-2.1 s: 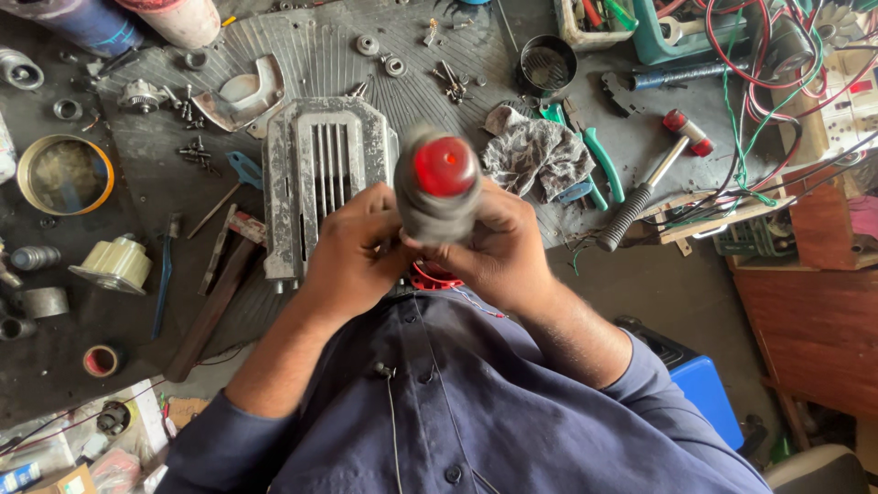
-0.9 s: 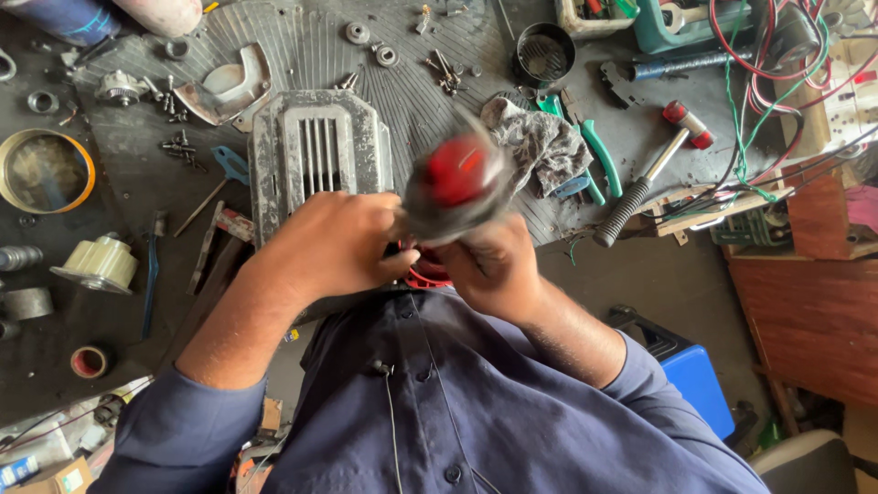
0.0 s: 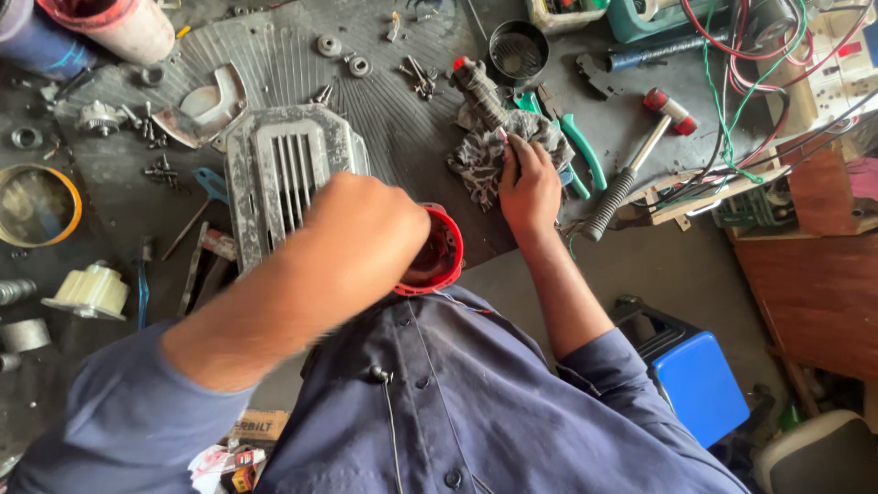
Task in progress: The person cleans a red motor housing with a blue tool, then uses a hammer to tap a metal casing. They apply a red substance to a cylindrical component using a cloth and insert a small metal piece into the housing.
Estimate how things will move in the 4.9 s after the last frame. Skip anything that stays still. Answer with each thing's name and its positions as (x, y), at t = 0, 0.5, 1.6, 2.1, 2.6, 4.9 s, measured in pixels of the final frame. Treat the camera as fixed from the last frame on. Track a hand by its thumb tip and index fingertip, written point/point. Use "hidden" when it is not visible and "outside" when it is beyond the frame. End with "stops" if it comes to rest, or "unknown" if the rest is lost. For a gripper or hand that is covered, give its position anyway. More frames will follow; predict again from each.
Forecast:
thin wooden stick: hidden (370, 74) (395, 66) stops
left hand: (396, 243)/(390, 238) (346, 25)/(354, 46) unknown

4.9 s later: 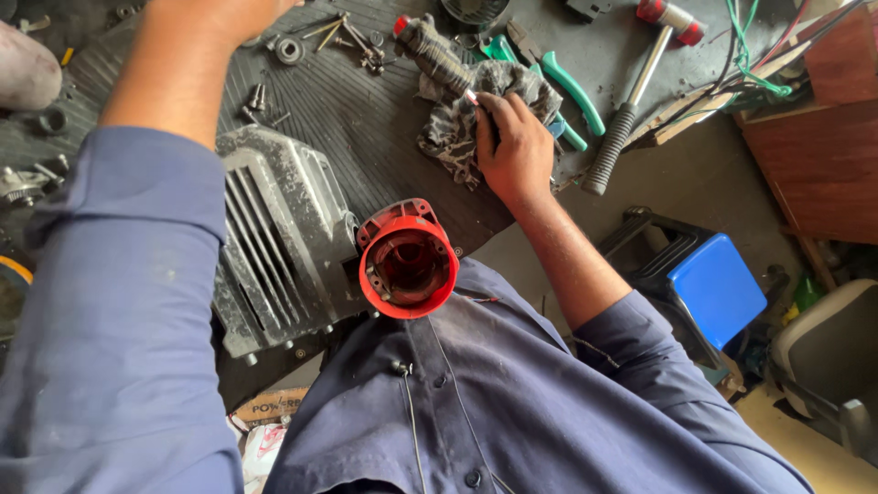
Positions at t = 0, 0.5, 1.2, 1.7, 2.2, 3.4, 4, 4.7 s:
cylindrical metal component with red cap: (435, 58) (435, 57) (434, 57) (431, 56) (431, 58) (444, 68) (445, 67) (459, 36)
long thin metal screw: hidden hidden (383, 194) (407, 235) (428, 256) (368, 298) hidden hidden
right hand: (480, 115)/(481, 96) (479, 114)/(480, 99) (478, 115)/(481, 97) (476, 112)/(479, 96) (475, 113)/(477, 98) (481, 112)/(483, 98) (480, 110)/(483, 96) (497, 103)/(495, 92)

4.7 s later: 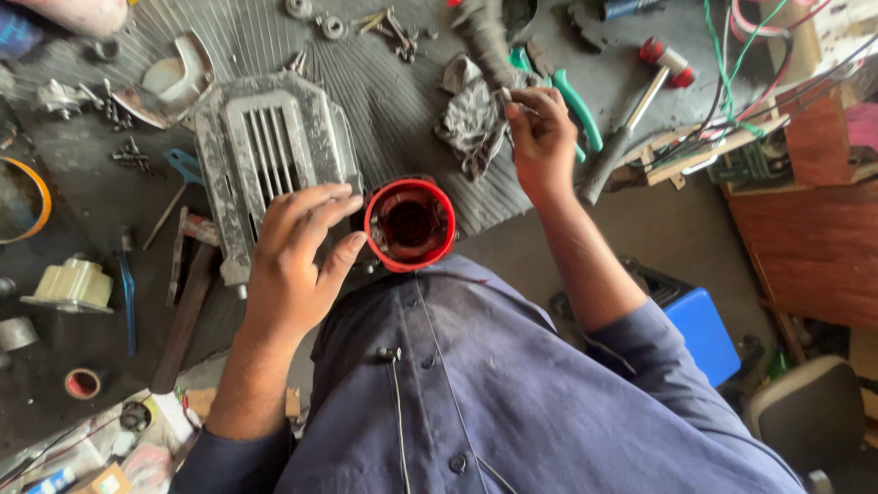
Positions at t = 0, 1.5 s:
cylindrical metal component with red cap: (486, 41) (499, 153)
left hand: (364, 232)/(354, 199) (431, 199)/(440, 176)
right hand: (510, 105)/(510, 96) (473, 197)/(464, 177)

